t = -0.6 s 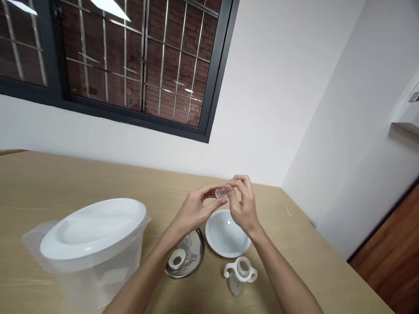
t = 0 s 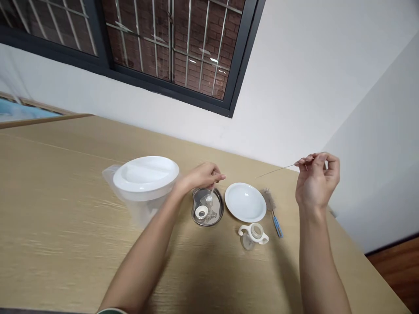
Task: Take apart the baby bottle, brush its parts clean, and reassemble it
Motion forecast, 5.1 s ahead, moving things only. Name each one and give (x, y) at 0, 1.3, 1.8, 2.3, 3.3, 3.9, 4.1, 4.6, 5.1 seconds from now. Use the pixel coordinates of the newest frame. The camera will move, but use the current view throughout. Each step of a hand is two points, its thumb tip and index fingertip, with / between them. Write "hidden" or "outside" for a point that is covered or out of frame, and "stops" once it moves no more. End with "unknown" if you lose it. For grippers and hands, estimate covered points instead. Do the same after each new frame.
clear vent insert with straw: (212, 188) (214, 199) stops
thin wire straw brush: (280, 169) (252, 200) (251, 204) stops
blue-handled bottle brush: (272, 212) (272, 212) (272, 212) (312, 215) (331, 272) (309, 280) (308, 278) (319, 275) (312, 274)
baby bottle with white handles: (253, 236) (253, 236) (253, 236) (254, 231) (261, 250) (252, 244) (249, 246) (243, 257) (242, 270)
left hand: (226, 177)/(219, 182) (227, 185)/(217, 184) (252, 225)/(249, 201) (264, 241)/(257, 213) (267, 248)/(271, 242) (256, 240)/(260, 239) (253, 241)/(258, 241) (247, 257)/(254, 241) (242, 274)/(251, 255)
right hand: (325, 152)/(321, 159) (269, 194)/(268, 196) (274, 213)/(278, 212) (294, 216)/(293, 219) outside/(327, 289) (311, 305)/(297, 307) (315, 310)/(301, 296) outside/(316, 294) outside/(316, 300)

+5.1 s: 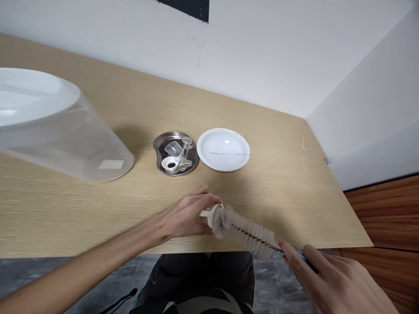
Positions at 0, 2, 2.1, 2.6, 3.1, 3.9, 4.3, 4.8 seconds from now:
blue-handled bottle brush: (275, 249) hidden hidden (270, 249) (303, 231) (257, 173) (257, 178) (257, 178)
baby bottle with white handles: (212, 216) (193, 209) (196, 210) (206, 219) (164, 201) (209, 194) stops
left hand: (210, 221)/(220, 205) (195, 213)/(207, 193) (199, 216)/(212, 195) (213, 224)/(221, 208) (174, 203)/(178, 186) (219, 209)/(211, 183) (218, 208)/(211, 179) (205, 209)/(201, 172)

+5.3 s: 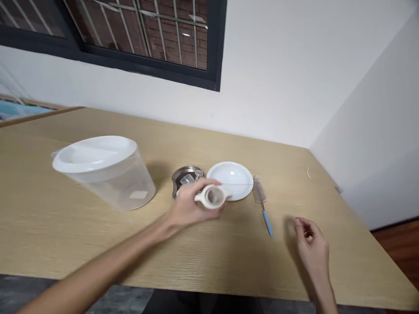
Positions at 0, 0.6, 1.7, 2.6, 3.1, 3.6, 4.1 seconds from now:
clear vent insert with straw: (198, 175) (198, 175) (198, 175) (199, 176) (204, 174) (224, 194) (221, 211)
baby bottle with white handles: (213, 196) (233, 151) (219, 223) stops
left hand: (222, 201)/(222, 185) (238, 156)/(235, 160) (226, 247)/(225, 213) (201, 175)/(199, 172) (210, 166)/(204, 159) (227, 196)/(223, 186) (225, 220)/(230, 204)
right hand: (297, 222)/(296, 222) (325, 261)/(322, 258) unknown

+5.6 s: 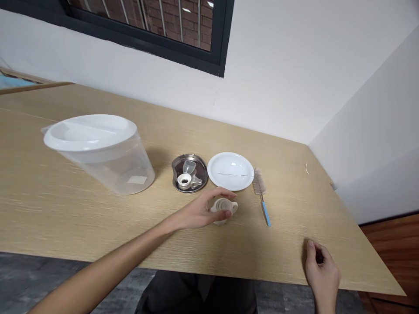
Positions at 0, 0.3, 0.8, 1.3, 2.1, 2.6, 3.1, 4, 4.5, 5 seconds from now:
baby bottle with white handles: (223, 211) (223, 211) (223, 211) (223, 211) (223, 211) (223, 211) (218, 216) (222, 212) (215, 207) (216, 206)
white screw collar ring: (185, 181) (185, 181) (184, 179) (184, 178) (193, 181) (232, 259) (222, 207) (222, 206) (215, 201) (213, 199)
left hand: (231, 212)/(235, 198) (224, 196)/(226, 192) (204, 176)/(207, 179) (187, 184)/(184, 181) (194, 190)/(193, 172) (225, 268)/(226, 241) (227, 217)/(227, 199) (229, 222)/(229, 196) (220, 216)/(222, 190) (220, 213)/(223, 198)
right hand: (309, 244)/(308, 245) (308, 243)/(308, 245) (308, 243)/(309, 246) (306, 243)/(309, 247) (322, 254)/(325, 250) (239, 276)/(229, 241) (220, 216)/(225, 196) (220, 222)/(217, 200) (215, 214)/(211, 194) (219, 210)/(208, 193)

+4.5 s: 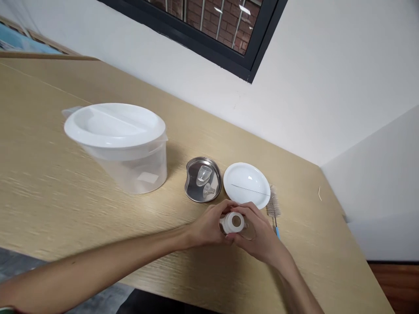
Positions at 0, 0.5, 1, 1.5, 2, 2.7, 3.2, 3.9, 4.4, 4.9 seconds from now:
white screw collar ring: (234, 222) (234, 221) (263, 206) (256, 240) (260, 242) (251, 240) (240, 237) (245, 245) (234, 270) outside
clear silicone nipple: (209, 190) (209, 190) (209, 190) (209, 190) (208, 189) (244, 228) (238, 237) (244, 245) (230, 272) (269, 310)
left hand: (235, 239)/(240, 208) (235, 235)/(239, 217) (238, 242)/(242, 213) (204, 166)/(211, 163) (209, 190)/(211, 185) (233, 232)/(247, 223) (232, 238)/(248, 233) (222, 264)/(249, 252) (223, 289)/(244, 262) outside
right hand: (231, 236)/(230, 213) (237, 234)/(228, 212) (261, 214)/(258, 197) (255, 247)/(261, 238) (258, 249)/(266, 239) unknown

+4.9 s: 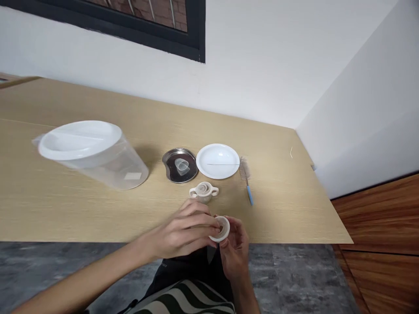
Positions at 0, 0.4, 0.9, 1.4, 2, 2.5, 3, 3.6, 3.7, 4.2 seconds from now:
white screw collar ring: (219, 229) (213, 250) (170, 274) (200, 224) (198, 187) (199, 190) (197, 190) (202, 193) stops
clear silicone nipple: (219, 229) (212, 252) (167, 278) (198, 225) hidden hidden hidden hidden hidden hidden
left hand: (209, 241)/(217, 235) (202, 269)/(214, 259) (154, 294)/(177, 281) (179, 244)/(172, 197) (205, 196)/(206, 179) (206, 198)/(205, 182) stops
right hand: (223, 245)/(224, 221) (218, 266)/(219, 240) (177, 294)/(184, 261) (207, 223)/(205, 211) (201, 194)/(195, 184) (200, 193)/(202, 187) (197, 195)/(197, 184) (197, 192)/(206, 182) (202, 199)/(199, 186) (206, 197)/(199, 187)

